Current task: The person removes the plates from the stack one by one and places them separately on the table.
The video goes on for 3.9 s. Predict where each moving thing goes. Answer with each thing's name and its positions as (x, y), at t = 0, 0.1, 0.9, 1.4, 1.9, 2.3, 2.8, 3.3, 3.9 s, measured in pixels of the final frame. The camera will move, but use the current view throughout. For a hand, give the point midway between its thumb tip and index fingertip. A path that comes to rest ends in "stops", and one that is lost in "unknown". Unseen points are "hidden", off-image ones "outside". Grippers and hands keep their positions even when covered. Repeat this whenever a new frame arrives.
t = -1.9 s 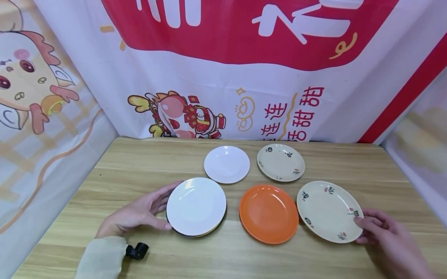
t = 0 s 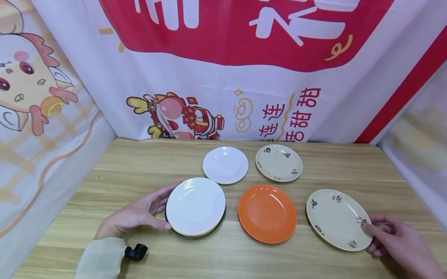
right hand: (360, 221) (360, 221) (360, 219) (370, 214) (339, 191) (282, 186) (238, 195) (219, 200) (216, 203)

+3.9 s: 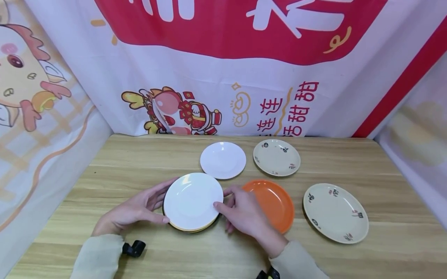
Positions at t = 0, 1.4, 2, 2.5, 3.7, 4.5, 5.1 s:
right hand: (214, 199) (216, 198) (218, 197) (219, 195) (219, 195) (221, 192) (223, 189)

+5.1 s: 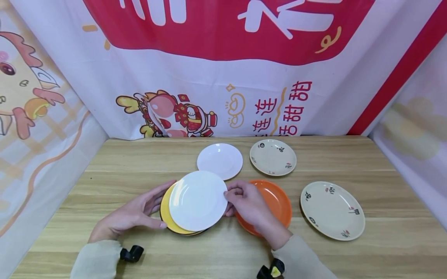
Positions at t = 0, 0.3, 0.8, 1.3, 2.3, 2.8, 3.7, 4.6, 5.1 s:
white plate: (198, 201) (199, 199) (217, 189) (238, 186) (258, 178) (285, 163) (330, 157) (336, 162) (335, 160)
right hand: (220, 190) (222, 190) (240, 182) (261, 182) (280, 175) (305, 167) (347, 165) (352, 172) (348, 171)

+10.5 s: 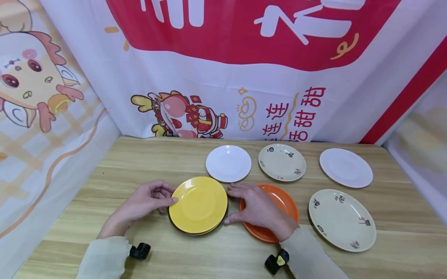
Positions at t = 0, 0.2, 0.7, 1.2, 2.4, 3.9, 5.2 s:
plain yellow plate: (198, 205) (198, 205) (194, 205) (192, 204) (182, 180) (173, 159) (173, 160)
left hand: (174, 195) (174, 195) (172, 194) (170, 190) (156, 176) (149, 165) (151, 168)

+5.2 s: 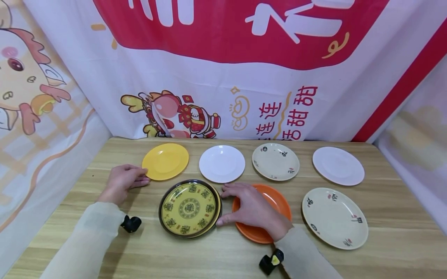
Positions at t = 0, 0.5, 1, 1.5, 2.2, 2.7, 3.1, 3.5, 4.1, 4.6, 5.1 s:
left hand: (143, 170) (142, 171) (142, 177) (149, 187) (157, 189) (162, 194) (165, 198) (166, 202) (164, 201) (163, 199) (163, 196)

